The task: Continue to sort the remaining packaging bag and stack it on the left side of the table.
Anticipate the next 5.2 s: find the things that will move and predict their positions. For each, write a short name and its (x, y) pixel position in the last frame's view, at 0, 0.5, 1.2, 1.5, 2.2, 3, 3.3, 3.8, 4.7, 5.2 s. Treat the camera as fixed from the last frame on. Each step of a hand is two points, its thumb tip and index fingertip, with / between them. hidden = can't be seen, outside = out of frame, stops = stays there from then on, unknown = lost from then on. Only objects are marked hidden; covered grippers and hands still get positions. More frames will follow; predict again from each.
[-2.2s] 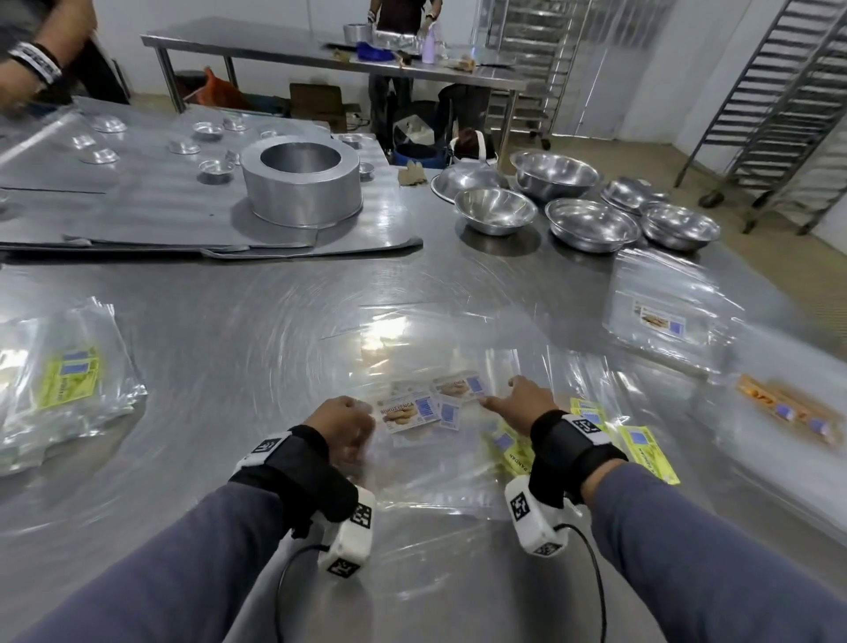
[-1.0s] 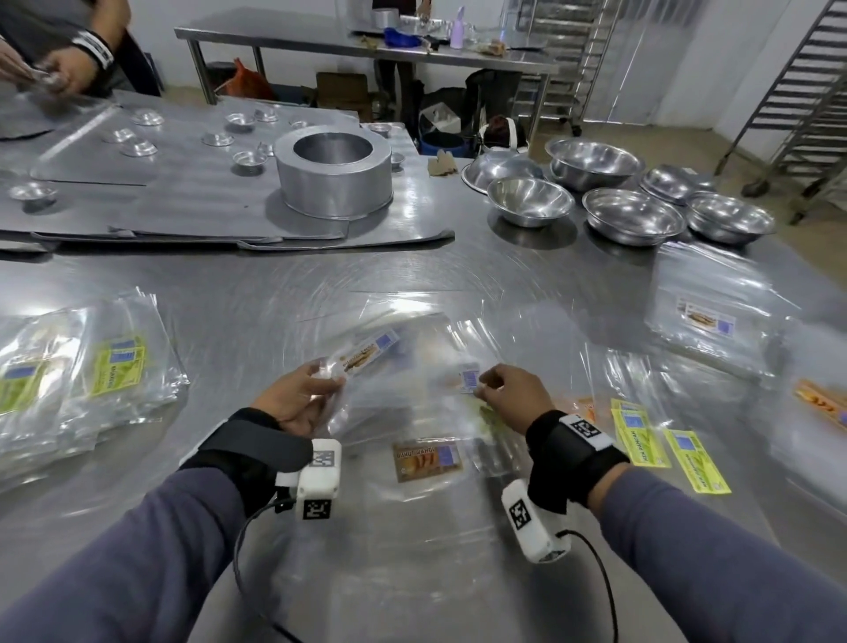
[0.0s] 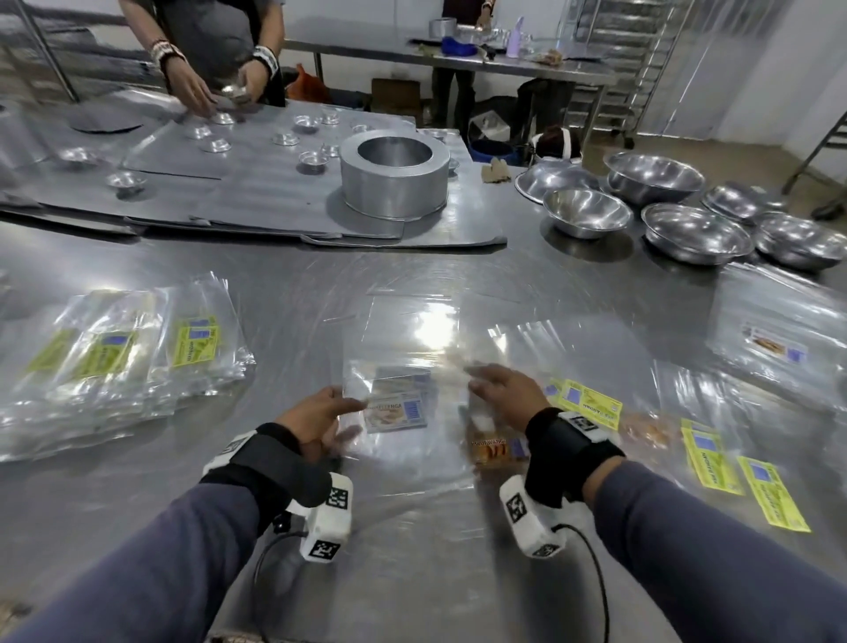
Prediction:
clear bags with white labels: (400, 411) (405, 383) (638, 339) (755, 333) (800, 330) (788, 348) stops
clear bag with yellow label: (708, 452) (708, 452) (708, 452) (708, 452) (708, 452) (708, 452) (708, 452) (704, 448) (695, 438) (564, 382)
clear bag with yellow label: (772, 492) (772, 492) (772, 492) (772, 492) (772, 492) (772, 492) (765, 490) (728, 470) (746, 459) (605, 383)
left hand: (367, 404)/(363, 398) (375, 389)/(371, 357) (603, 317)/(587, 278) (708, 294)/(686, 285) (758, 315)/(755, 296) (711, 387)/(687, 361) (688, 449)/(688, 448) (696, 440)/(693, 438) (693, 434)/(704, 428) (572, 392)/(557, 364)
right hand: (462, 383)/(461, 369) (459, 367)/(477, 358) (686, 344)/(698, 317) (783, 345)/(781, 327) (829, 351)/outside (777, 412)/(788, 381) (764, 484)/(771, 451) (712, 467)/(764, 451) (729, 461)/(770, 453) (648, 383)/(666, 386)

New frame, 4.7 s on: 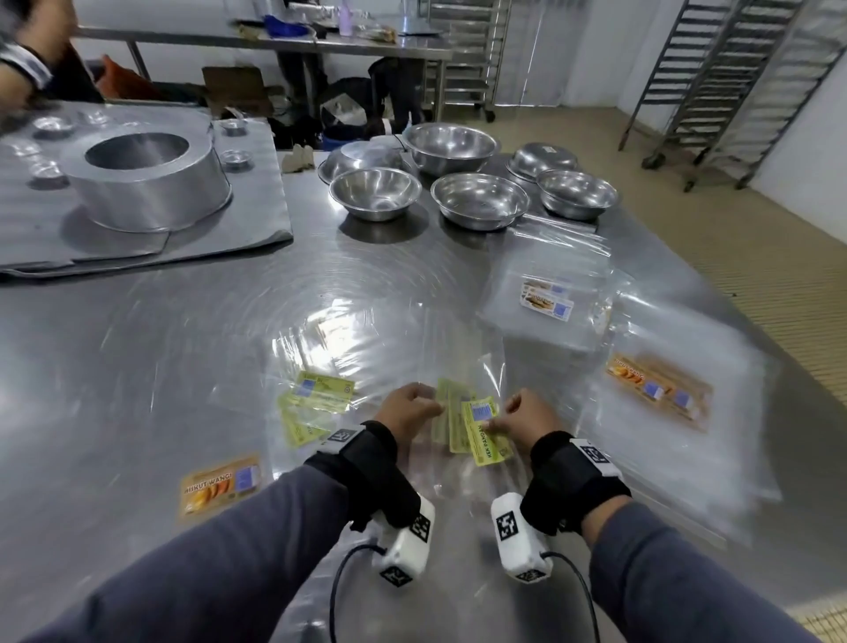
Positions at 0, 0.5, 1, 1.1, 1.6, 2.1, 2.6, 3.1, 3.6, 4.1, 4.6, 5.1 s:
clear bag with yellow label: (454, 414) (293, 393) (141, 470) (137, 471) (141, 470) (160, 463) (62, 469) outside outside outside outside hidden
clear bag with yellow label: (484, 427) (331, 385) (184, 453) (183, 453) (188, 453) (201, 449) (128, 449) outside outside outside stops
pair of clear bags with yellow labels: (315, 402) (310, 402) (305, 403) (303, 399) (281, 412) (275, 387) (181, 379) outside outside outside stops
clear bag with orange label: (221, 485) (221, 485) (221, 485) (221, 485) (221, 485) (221, 485) (221, 485) (221, 485) (221, 485) (221, 485) (221, 485) (202, 477)
left hand: (439, 413)/(440, 408) (292, 405)/(274, 376) (146, 478)/(125, 465) (147, 475)/(126, 462) (153, 472)/(129, 461) (155, 468)/(123, 456) (79, 470)/(50, 446) outside outside outside outside/(6, 474) (127, 482)/(116, 446)
right hand: (482, 430)/(508, 414) (384, 372)/(402, 372) (334, 396)/(348, 359) (333, 374)/(346, 366) (301, 433)/(323, 379) (302, 376)/(299, 367) (207, 377)/(207, 360) outside outside outside (80, 484)/(119, 417) (186, 502)/(202, 464)

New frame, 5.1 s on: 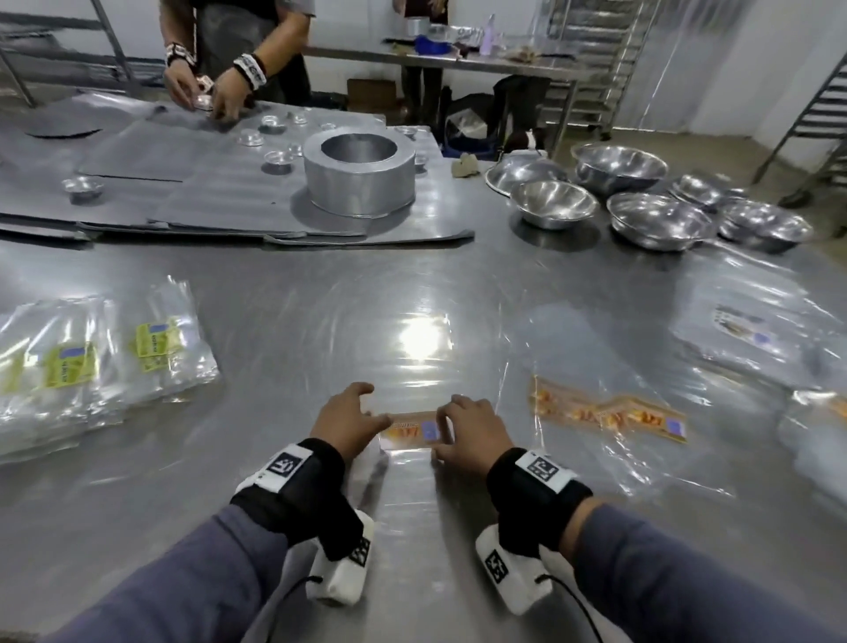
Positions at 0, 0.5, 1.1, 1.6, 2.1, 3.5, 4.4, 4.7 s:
clear bag with orange label: (413, 431) (435, 436) (436, 426) (442, 425) (406, 403) (517, 410) (528, 425) (523, 430)
few clear bags with orange labels: (609, 411) (609, 411) (603, 410) (608, 408) (564, 398) (544, 382) (545, 395) (547, 400)
left hand: (388, 419)/(370, 388) (381, 414)/(380, 413) (403, 404)/(399, 383) (400, 407)/(400, 391) (372, 376)/(376, 350) (507, 375)/(478, 352) (510, 346)/(479, 332) (515, 327)/(496, 313)
right hand: (437, 446)/(439, 418) (475, 429)/(486, 381) (592, 411)/(589, 411) (553, 405)/(559, 393) (503, 439)/(516, 388) (602, 379)/(607, 383) (614, 368)/(625, 368) (583, 344)/(600, 340)

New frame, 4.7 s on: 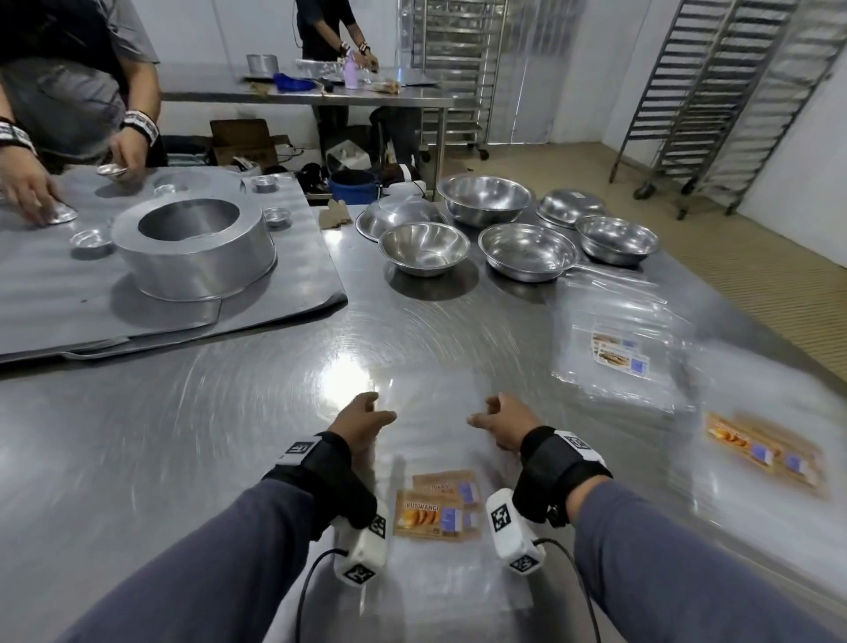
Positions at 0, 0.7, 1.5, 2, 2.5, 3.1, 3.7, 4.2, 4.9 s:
clear bags with white labels: (621, 358) (621, 358) (621, 358) (621, 358) (621, 358) (621, 358) (611, 360) (606, 368) (554, 377)
stack of white-label bags: (621, 342) (621, 342) (621, 342) (621, 342) (621, 342) (621, 342) (619, 333) (612, 341) (572, 361)
clear bag with orange label: (431, 516) (440, 520) (438, 522) (509, 525) (708, 470) (763, 455) stops
few clear bags with orange labels: (445, 488) (438, 490) (444, 491) (504, 493) (712, 448) (755, 449) hidden hidden hidden
left hand: (392, 417)/(372, 397) (378, 499)/(377, 494) (407, 461)/(404, 442) (461, 473)/(434, 436) (668, 412)/(660, 370) (673, 368)/(647, 352) (592, 357)/(559, 346) (603, 369)/(568, 353) (537, 381)/(524, 350)
right hand: (469, 417)/(488, 402) (478, 487)/(490, 468) (470, 450)/(482, 449) (538, 445)/(536, 424) (771, 408)/(787, 390) (758, 382)/(773, 358) (660, 362)/(671, 355) (664, 365)/(674, 353) (616, 402)/(624, 391)

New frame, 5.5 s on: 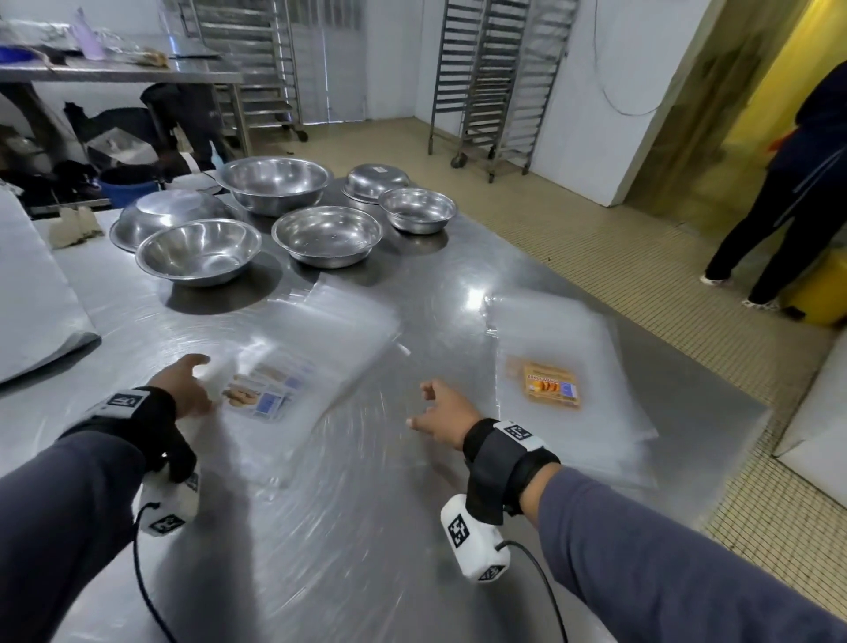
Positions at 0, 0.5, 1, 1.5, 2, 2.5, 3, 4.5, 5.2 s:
clear bags with white labels: (259, 395) (243, 383) stops
stack of white-label bags: (294, 371) (276, 361) stops
clear bag with orange label: (552, 386) (552, 386) (549, 386) (582, 389) (580, 403) (565, 405) (570, 402) (596, 404) (596, 407)
stack of orange-label bags: (559, 381) (559, 381) (553, 384) (573, 387) (574, 398) (561, 399) (564, 397) (588, 400) (589, 403)
left hand: (207, 411)/(203, 364) (363, 366)/(351, 337) (502, 371)/(473, 355) (513, 382)/(506, 377) (511, 390)/(489, 376) (499, 347)/(495, 344) (515, 328)/(499, 319) (531, 421)/(526, 416) (536, 435)/(503, 408)
right hand: (407, 419)/(423, 386) (535, 403)/(537, 383) (613, 396)/(634, 378) (610, 396)/(615, 388) (619, 409)/(624, 405) (618, 369)/(623, 363) (605, 342)/(604, 338) (622, 448)/(620, 441) (631, 444)/(631, 436)

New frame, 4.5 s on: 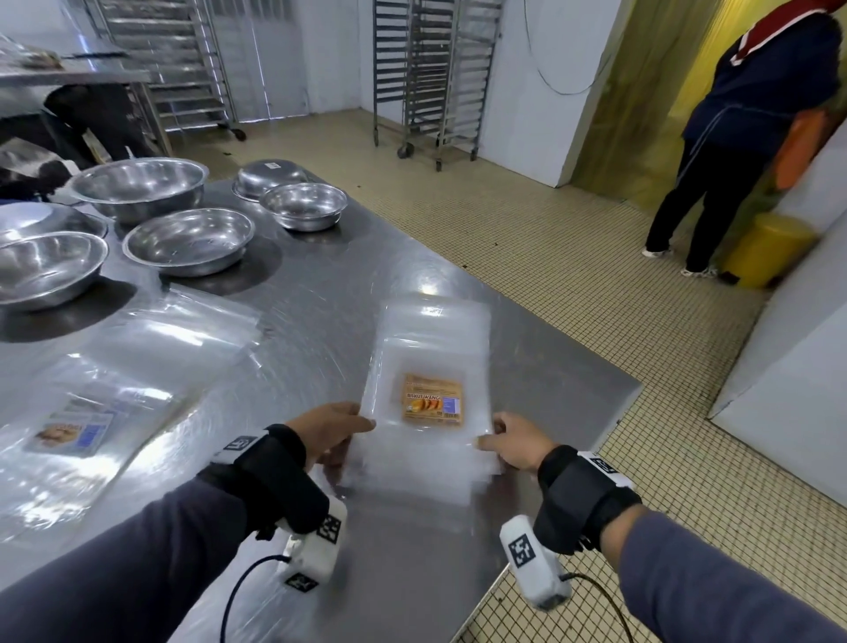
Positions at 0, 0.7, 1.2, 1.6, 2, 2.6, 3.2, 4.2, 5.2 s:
clear bag with orange label: hidden hidden (450, 415) (449, 413) (446, 415) (483, 417) (575, 404) (430, 397) (429, 405)
left hand: (370, 426)/(373, 419) (379, 440)/(356, 412) (471, 446)/(418, 379) (487, 461)/(430, 388) (490, 466)/(426, 390) (485, 472)/(427, 392) (491, 464)/(431, 394) (393, 403)/(377, 368) (377, 373)/(363, 360)
right hand: (480, 442)/(483, 434) (491, 436)/(487, 428) (496, 450)/(495, 434) (487, 445)/(495, 436) (488, 445)/(495, 440) (509, 426)/(495, 390) (610, 370)/(593, 365) (468, 413)/(486, 369) (488, 386)/(503, 379)

